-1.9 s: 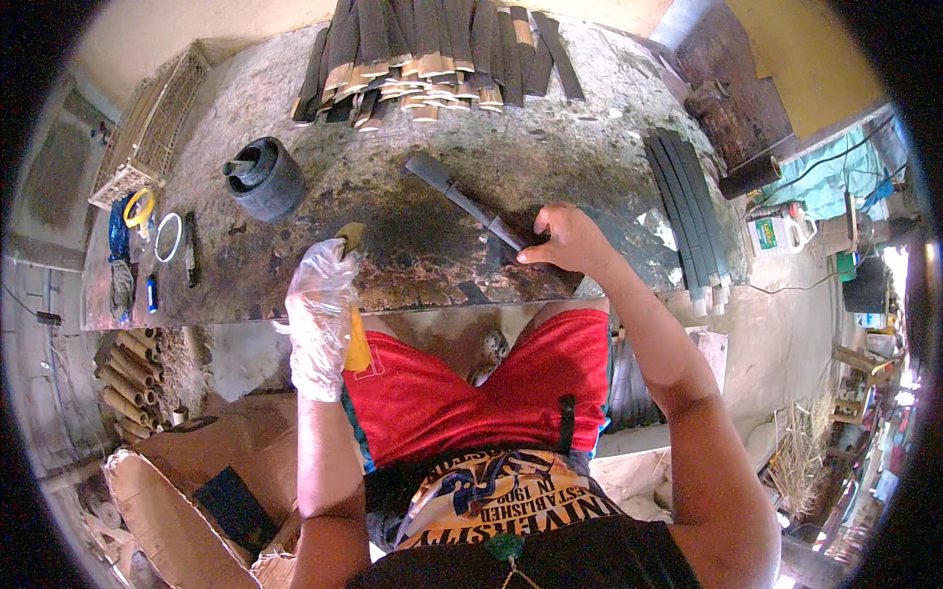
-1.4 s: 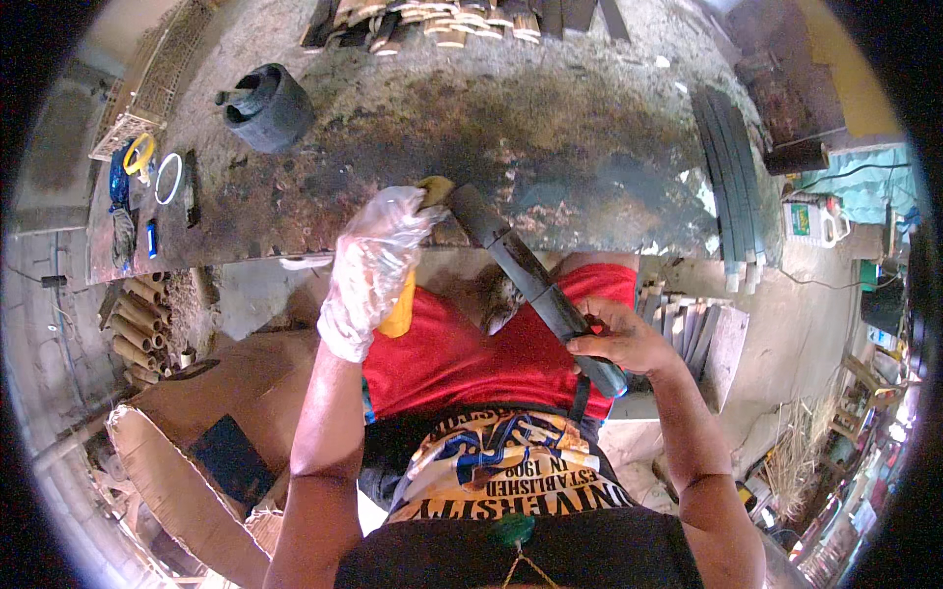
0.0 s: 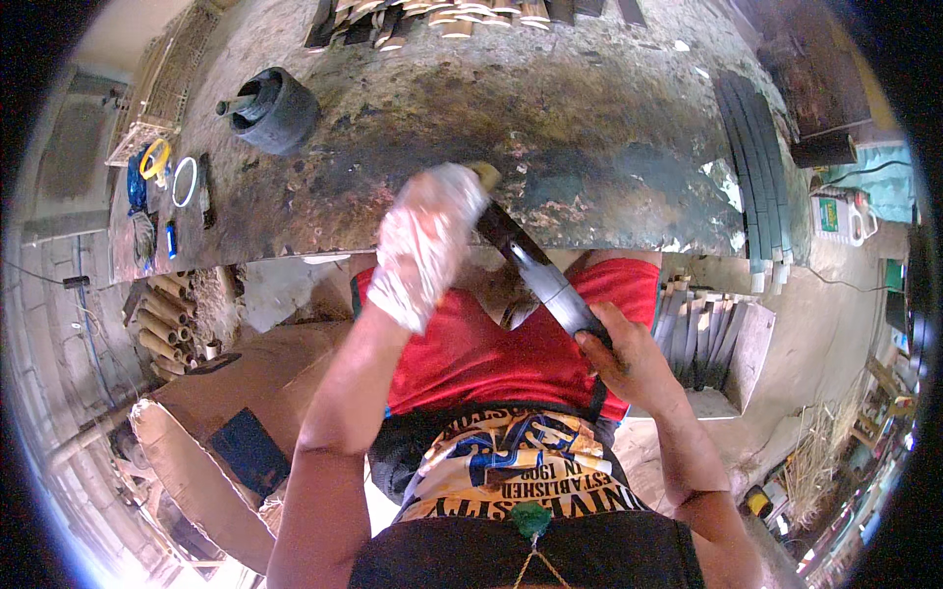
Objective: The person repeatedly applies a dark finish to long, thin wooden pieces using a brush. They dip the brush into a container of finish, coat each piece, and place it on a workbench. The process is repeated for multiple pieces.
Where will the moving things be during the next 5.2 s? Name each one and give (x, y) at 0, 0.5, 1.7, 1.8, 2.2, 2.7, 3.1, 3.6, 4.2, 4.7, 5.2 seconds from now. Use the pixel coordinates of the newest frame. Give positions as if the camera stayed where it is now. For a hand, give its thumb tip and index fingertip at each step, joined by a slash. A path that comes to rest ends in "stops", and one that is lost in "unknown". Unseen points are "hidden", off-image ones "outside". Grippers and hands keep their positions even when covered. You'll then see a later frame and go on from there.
yellow-handled brush: (480, 178) (503, 210) (399, 228) (401, 230) (398, 223) (575, 287) (407, 206) (494, 204) (506, 193) (565, 282) (376, 229)
dark wooden strip: (545, 280) (570, 302) (735, 169) stops
dark wooden strip: (629, 10) (629, 10) outside outside (675, 10) (509, 251) (522, 257) (526, 258) (528, 257) (516, 253) (552, 222)
left hand: (469, 204)/(471, 195) (484, 239)/(491, 219) (379, 194)/(363, 175) (381, 193)/(367, 174) (384, 185)/(374, 165) (541, 311)/(548, 289) (414, 171)/(422, 160) (490, 236)/(494, 220) (483, 228)/(492, 217) (535, 304)/(539, 292) (370, 175)/(373, 144)
right hand: (584, 338)/(587, 317) (588, 327)/(584, 326) (618, 22)/(639, 25) (616, 27)/(636, 29) (697, 124)/(688, 120) (602, 340)/(587, 333) (604, 331)/(587, 330) (588, 353)/(590, 332) (591, 351)/(594, 333) (597, 345)/(590, 335) (646, 328)/(643, 306)

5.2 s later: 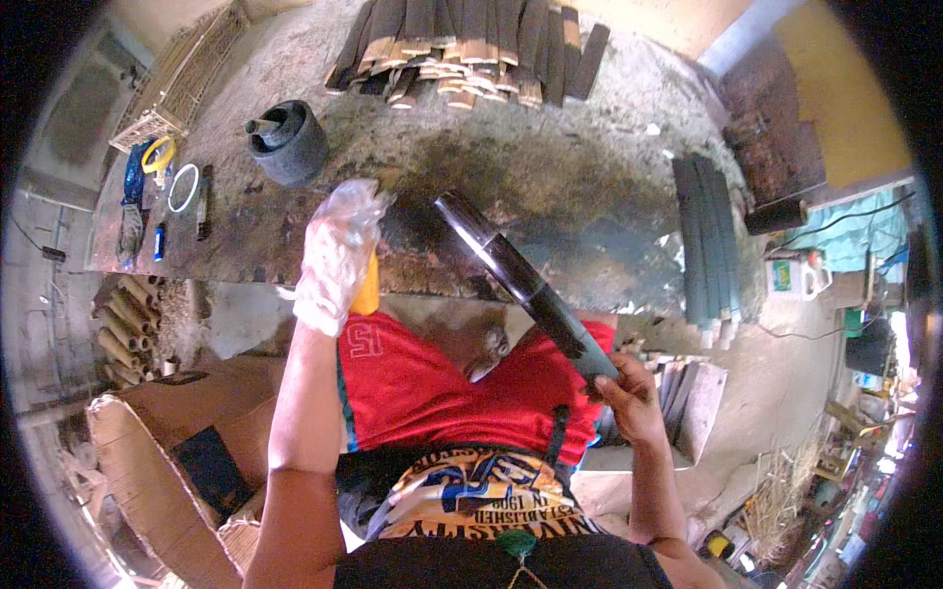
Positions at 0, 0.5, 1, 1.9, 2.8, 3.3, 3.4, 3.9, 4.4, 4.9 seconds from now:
yellow-handled brush: (367, 272) (355, 283) (343, 295) (407, 282) (401, 264) (358, 270) stops
dark wooden strip: (525, 283) (591, 229) (512, 222) (502, 314) (508, 313) (690, 227) (689, 247) stops
left hand: (369, 222)/(375, 194) (351, 242)/(351, 217) (338, 252)/(337, 230) (438, 243)/(436, 236) (421, 236)/(424, 217) (341, 228)/(340, 209) (342, 233)/(339, 211) (345, 247)/(340, 216) (345, 239)/(336, 213) (345, 236)/(335, 210)
right hand: (601, 380)/(599, 360) (590, 96)/(583, 94) (547, 306)/(576, 251) (553, 401)/(557, 351) (555, 396)/(566, 342) (685, 313)/(717, 279) (710, 290)/(740, 268) (708, 250)/(728, 241) (707, 254)/(717, 249) (720, 245)/(723, 242)

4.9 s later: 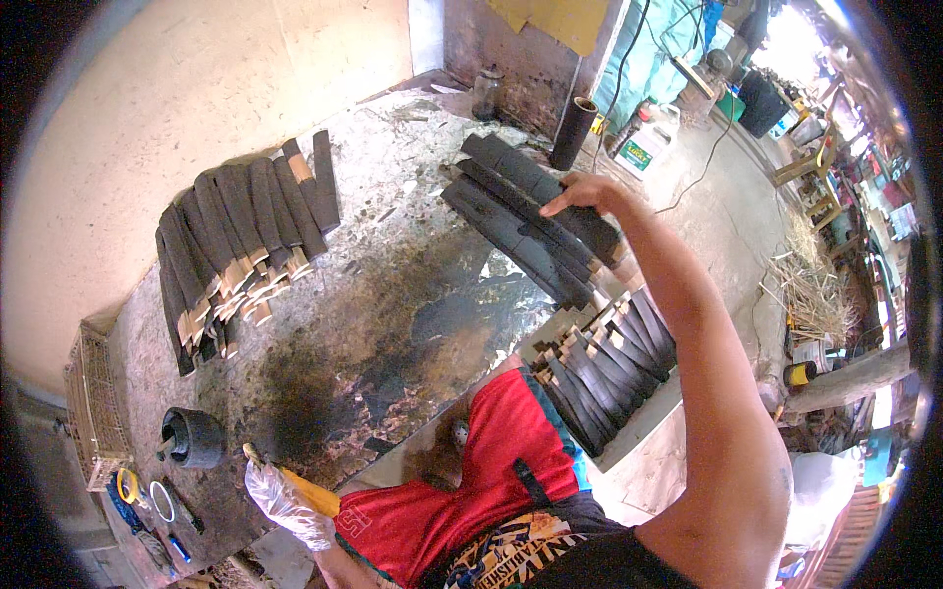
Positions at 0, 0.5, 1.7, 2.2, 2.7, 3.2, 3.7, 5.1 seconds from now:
yellow-handled brush: (299, 486) (299, 483) (281, 462) (294, 419) (286, 457) (297, 510) (287, 526) hidden
bunch of dark wooden strips: (545, 199) (528, 212) (646, 355) (624, 352) (630, 330) hidden hidden hidden
bunch of dark wooden strips: (523, 236) (523, 236) (523, 236) (523, 236) (523, 236) (518, 246) (520, 242) (606, 369)
left hand: (273, 477)/(255, 462) (277, 477)/(257, 462) (293, 444)/(271, 435) (310, 395)/(291, 387) (246, 434)/(254, 429) (271, 502)/(238, 472) (258, 528)/(235, 502) (303, 456)/(251, 438)
right hand: (542, 215)/(550, 201) (522, 230)/(535, 211) (665, 341)/(649, 340) (663, 330)/(645, 348) (620, 242)/(620, 240) (522, 240)/(539, 233) (519, 228)/(521, 211) (618, 365)/(610, 370)

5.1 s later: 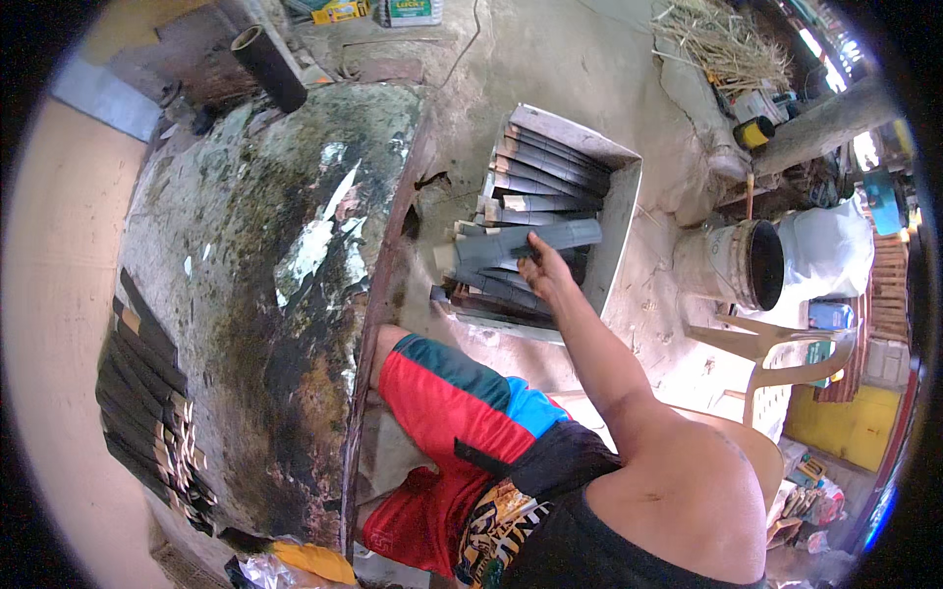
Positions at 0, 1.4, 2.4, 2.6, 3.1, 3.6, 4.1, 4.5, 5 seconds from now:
yellow-handled brush: hidden outside outside outside outside outside (303, 584) outside outside
small finish applicator stick: outside outside (239, 586) (228, 573) (220, 570) (232, 569) (241, 565) outside outside
left hand: (288, 560)/(259, 565) outside outside outside outside outside/(272, 585) (283, 588)/(280, 582) outside outside
right hand: (531, 231)/(527, 240) (229, 546)/(215, 537) (243, 570)/(232, 570) (224, 564)/(217, 557) (213, 558)/(206, 549) (210, 548)/(211, 540) (224, 549)/(222, 543) outside/(221, 586) (167, 491)/(157, 473)

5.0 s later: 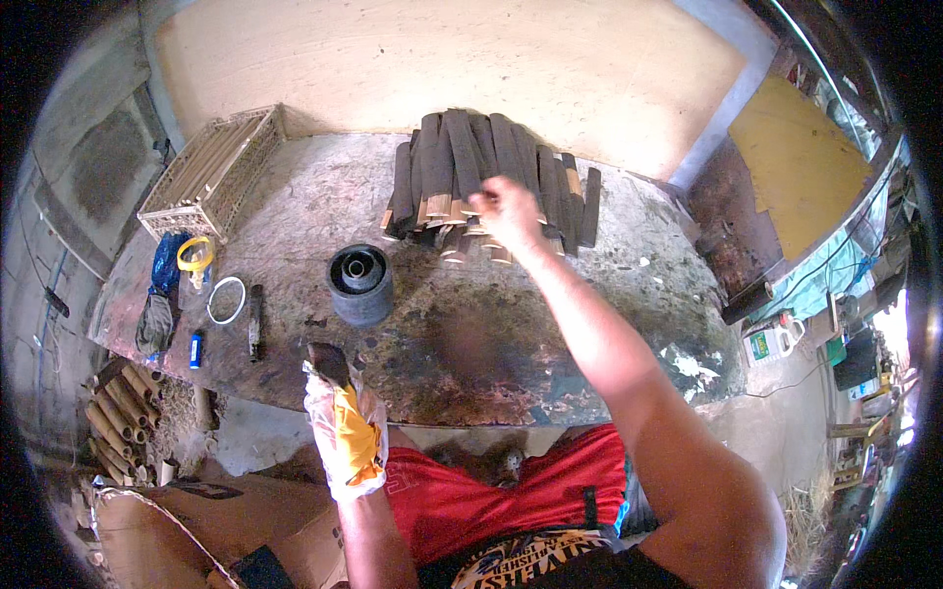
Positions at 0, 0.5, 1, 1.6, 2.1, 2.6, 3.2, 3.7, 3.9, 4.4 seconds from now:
yellow-handled brush: (348, 418) (400, 400) (467, 430) (590, 441) (468, 367) (536, 357) (589, 425) (623, 445) (571, 406) hidden
dark wooden strip with pale end: (508, 159) (520, 170) (565, 386) (557, 411) (562, 413) (565, 420) (559, 410) (562, 409) (561, 413) (654, 357)
left hand: (334, 380)/(337, 365) (381, 358)/(392, 361) (452, 381)/(472, 387) (567, 460)/(574, 446) (485, 324)/(490, 315) (529, 374)/(527, 367) (590, 432)/(577, 426) (606, 458)/(603, 454) (564, 425)/(561, 414) (473, 347)/(467, 320)
right hand: (471, 197)/(484, 190) (532, 211)/(532, 211) (635, 455)/(620, 451) (618, 479)/(601, 481) (616, 480)/(603, 480) (616, 491)/(607, 480) (618, 494)/(613, 481) (633, 476)/(618, 475) (633, 473)/(617, 476) (689, 448)/(674, 441)

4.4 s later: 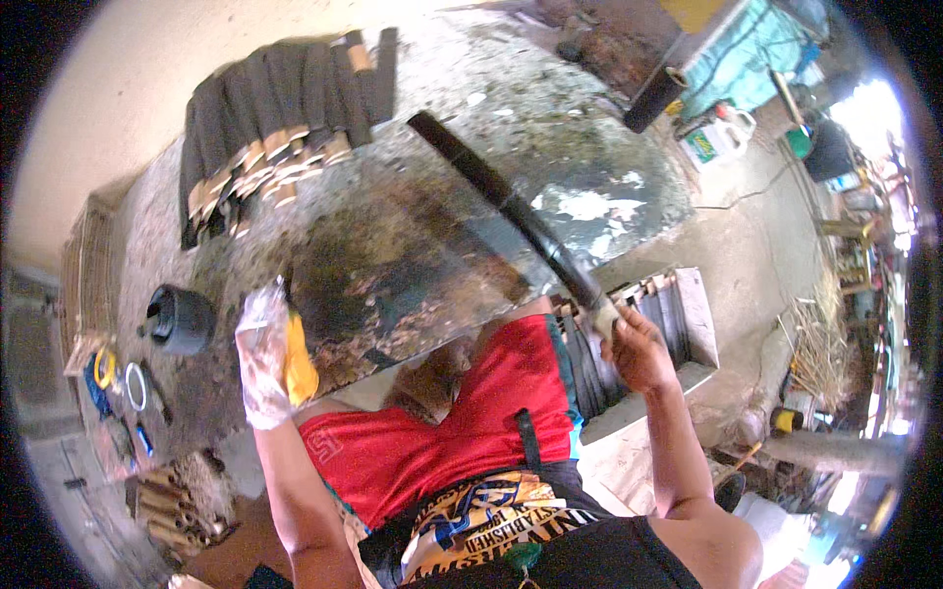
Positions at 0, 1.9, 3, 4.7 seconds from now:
yellow-handled brush: hidden (414, 385) (287, 380) (281, 405)
dark wooden strip with pale end: (520, 218) (507, 193) stops
dark wooden strip: (386, 74) (370, 372) (370, 370) (374, 276)
left hand: (284, 317)/(272, 290) (411, 406)/(412, 384) (277, 336)/(276, 319) (261, 369)/(245, 349)
right hand: (622, 320)/(603, 309) (490, 399)/(477, 398) (492, 407)/(482, 392) (369, 139)/(373, 137)

